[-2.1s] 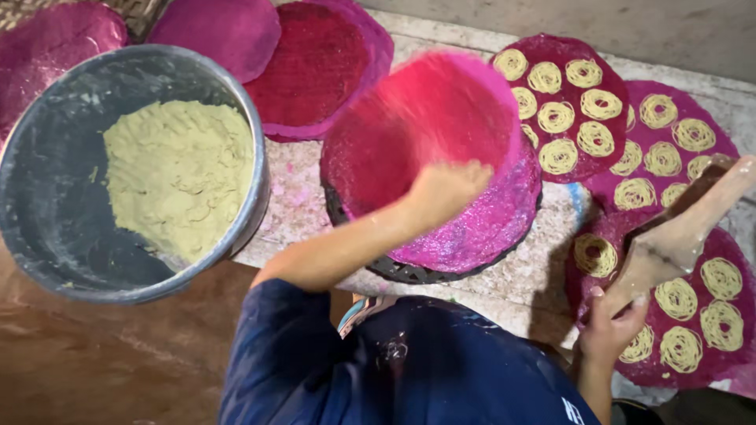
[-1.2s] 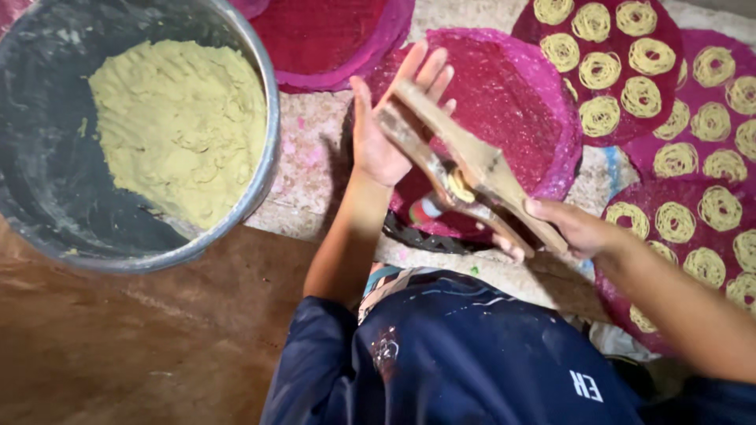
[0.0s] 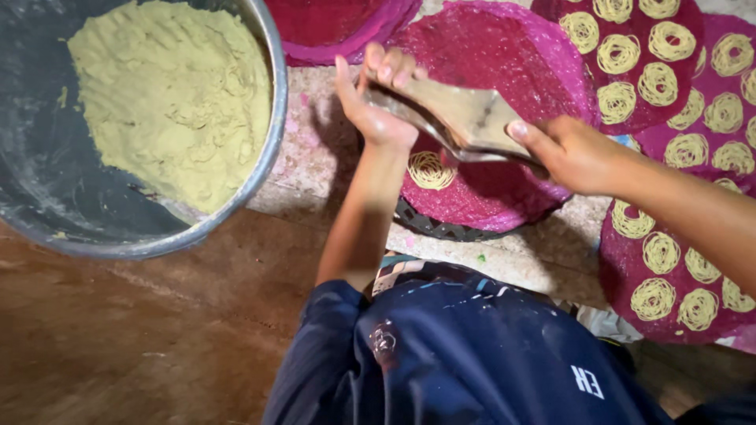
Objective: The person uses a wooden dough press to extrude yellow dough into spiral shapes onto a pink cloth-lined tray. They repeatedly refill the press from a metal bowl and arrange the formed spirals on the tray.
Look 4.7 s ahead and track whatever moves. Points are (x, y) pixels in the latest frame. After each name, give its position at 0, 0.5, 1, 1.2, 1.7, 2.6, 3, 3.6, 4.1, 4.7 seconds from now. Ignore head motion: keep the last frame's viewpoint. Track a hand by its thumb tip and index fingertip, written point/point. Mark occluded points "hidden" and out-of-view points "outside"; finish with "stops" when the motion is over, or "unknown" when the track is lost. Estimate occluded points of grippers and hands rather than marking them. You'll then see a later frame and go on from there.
wooden dough press: (467, 120) (473, 106) (467, 98) (481, 90) (573, 123) (690, 197) (668, 181) (436, 339) (219, 245) (165, 136)
left hand: (329, 60)/(368, 74) (344, 40)/(382, 51) (416, 117)/(439, 111) (421, 147)/(429, 118) (406, 185)/(423, 157) (443, 163)/(454, 143) (446, 143)/(452, 108) (409, 347)/(431, 306) (176, 269)/(190, 255) (218, 170)/(221, 154)
right hand: (510, 129)/(533, 171) (524, 116)/(539, 157) (513, 112)/(520, 144) (527, 110)/(525, 141) (612, 175)/(553, 180) (707, 257)/(623, 232) (665, 236)/(613, 218) (495, 336)/(473, 284) (329, 144)/(293, 138) (182, 123)/(138, 82)

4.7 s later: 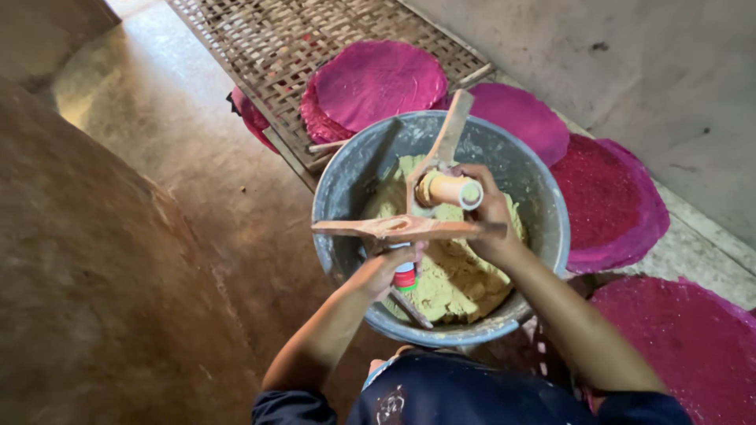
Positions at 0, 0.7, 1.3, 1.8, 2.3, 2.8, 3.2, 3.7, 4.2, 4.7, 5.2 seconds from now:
wooden dough press: (416, 215) (376, 217) (399, 236) (395, 236) (324, 202) (324, 199) (328, 197) (346, 202) (397, 235) (367, 195) (399, 221)
thin dough knife: (410, 307) (410, 307) (410, 307) (410, 307) (410, 307) (357, 221) (385, 234) (437, 257) (441, 235) (407, 237) (458, 227)
left hand: (418, 252)/(423, 243) (397, 237)/(366, 184) (419, 252)/(382, 194) (413, 250)/(363, 189) (355, 208)/(309, 176) (354, 207)/(324, 183) (357, 204)/(325, 176) (374, 210)/(331, 174) (418, 250)/(406, 206) (374, 211)/(361, 183) (414, 237)/(404, 198)
right hand: (444, 217)/(448, 186) (458, 212)/(441, 213) (445, 201)/(415, 180) (442, 209)/(410, 199) (426, 228)/(426, 219) (401, 233)/(404, 231) (423, 261)/(430, 265) (501, 266)/(476, 258) (442, 246)/(439, 241) (436, 256)/(426, 234) (444, 238)/(441, 232)

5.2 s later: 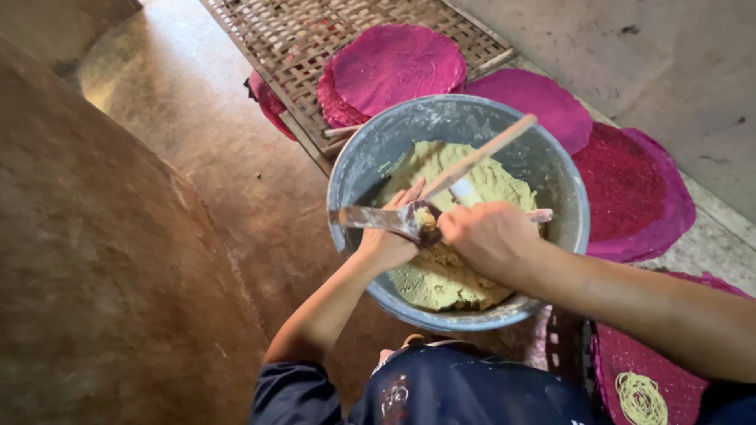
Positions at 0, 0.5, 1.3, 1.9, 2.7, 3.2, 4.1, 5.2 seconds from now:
wooden dough press: (419, 213) (412, 215) (379, 182) (553, 294) (669, 352) (713, 386) (629, 341) (644, 339)
round red mesh cloth: (661, 366) (661, 366) (661, 366) (661, 366) (661, 366) (596, 335) (676, 341) (676, 341)
black basket tray with pink lining: (661, 366) (661, 366) (661, 366) (661, 366) (661, 366) (609, 349) (667, 357) (667, 357)
thin dough knife: (484, 218) (486, 234) (454, 241) (444, 219) (433, 195) stops
left hand: (433, 229)/(427, 189) (424, 236)/(420, 202) (399, 209)/(386, 176) (512, 331)/(531, 300) (628, 347)/(641, 323) (527, 307)/(523, 279) (590, 242)/(606, 247) (599, 235)/(619, 244)
right hand: (465, 232)/(462, 225) (469, 240)/(459, 225) (479, 259)/(468, 229) (674, 288)/(664, 213) outside/(653, 389) outside/(671, 420) (666, 408)/outside (680, 391)/outside

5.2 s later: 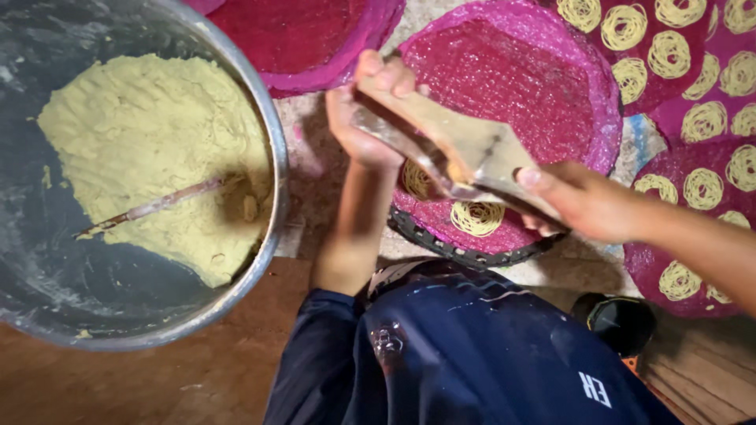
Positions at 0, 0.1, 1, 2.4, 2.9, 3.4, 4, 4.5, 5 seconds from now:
wooden dough press: (467, 151) (485, 141) (519, 110) (467, 124) (444, 104) (439, 96) (451, 89) (487, 72) (526, 99)
round red mesh cloth: (496, 118) (496, 118) (486, 152) (493, 150) (493, 150) (493, 150) (493, 150) (493, 150) (486, 155)
black basket tray with pink lining: (501, 135) (501, 135) (492, 148) (497, 142) (497, 142) (497, 142) (497, 142) (497, 142) (490, 147)
left hand: (346, 78)/(371, 72) (361, 69)/(389, 58) (399, 175)/(411, 149) (319, 50)/(363, 62) (307, 43)/(344, 57) (293, 30)/(340, 42) (347, 45)/(401, 42) (372, 138)/(377, 104) (377, 162)/(357, 137)
right hand: (525, 169)/(525, 212) (535, 160)/(544, 200) (570, 145)/(543, 170) (515, 129)/(523, 177) (495, 112)/(513, 150) (497, 104)/(511, 144) (507, 100)/(517, 136) (532, 93)/(526, 124) (577, 114)/(552, 161)

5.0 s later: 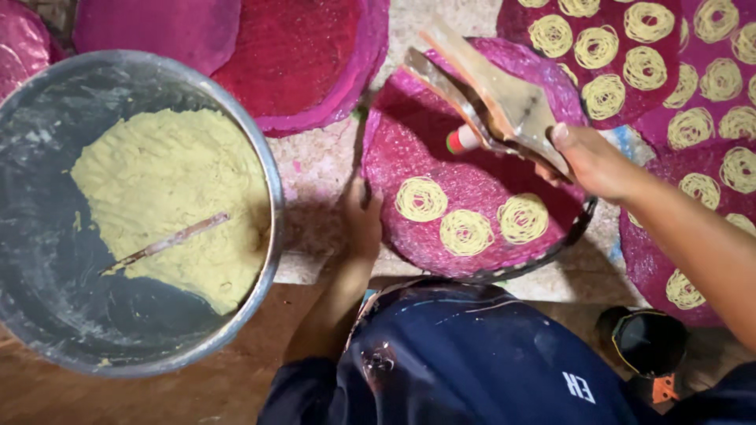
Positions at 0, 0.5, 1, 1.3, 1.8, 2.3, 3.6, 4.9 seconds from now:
wooden dough press: (508, 112) (420, 117) (401, 108) (424, 97) (428, 88) (430, 85) (383, 351) (53, 375)
left hand: (374, 183)/(354, 161) (289, 72)/(330, 84) (283, 58)/(315, 71) (307, 59)/(334, 69) (311, 43)/(340, 55) (394, 126)/(398, 106) (335, 376)/(342, 322) (90, 348)/(19, 365)
right hand: (557, 122)/(542, 169) (469, 117)/(482, 144) (455, 108)/(466, 134) (470, 97)/(489, 130) (478, 87)/(493, 117) (474, 96)/(482, 113) (529, 330)/(521, 310) (174, 234)/(164, 240)

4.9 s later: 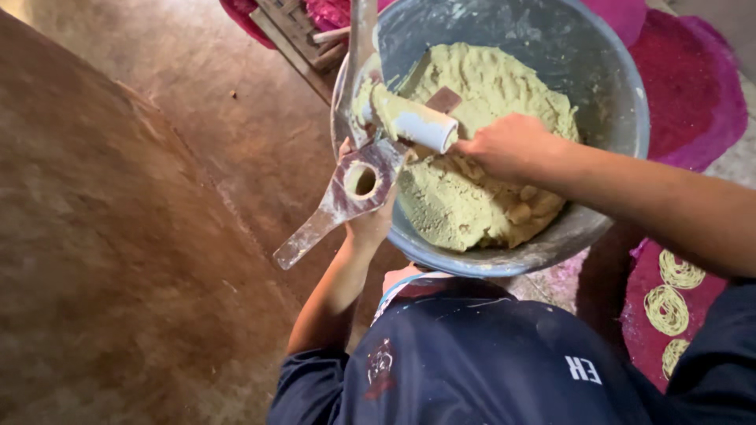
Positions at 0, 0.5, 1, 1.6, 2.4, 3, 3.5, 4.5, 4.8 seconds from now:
wooden dough press: (364, 163) (363, 147) (463, 192) (454, 178) (422, 144) (441, 127) (433, 115) (616, 307) outside
thin dough knife: (455, 146) (513, 230) (546, 189) (502, 187) (521, 166) (501, 158) (467, 200) stops
left hand: (398, 172)/(364, 137) (395, 162)/(352, 125) (478, 206)/(476, 145) (467, 196)/(464, 162) (446, 168)/(444, 120) (452, 150)/(452, 115) (437, 168)/(441, 139) (623, 342)/(651, 327) (712, 320)/(751, 282)
right hand: (486, 157)/(462, 151) (562, 247)/(512, 222) (618, 200)/(594, 190) (569, 209)/(561, 196) (585, 206)/(571, 177) (516, 187)/(506, 152) (533, 200)/(534, 147) (643, 396)/(632, 315) outside

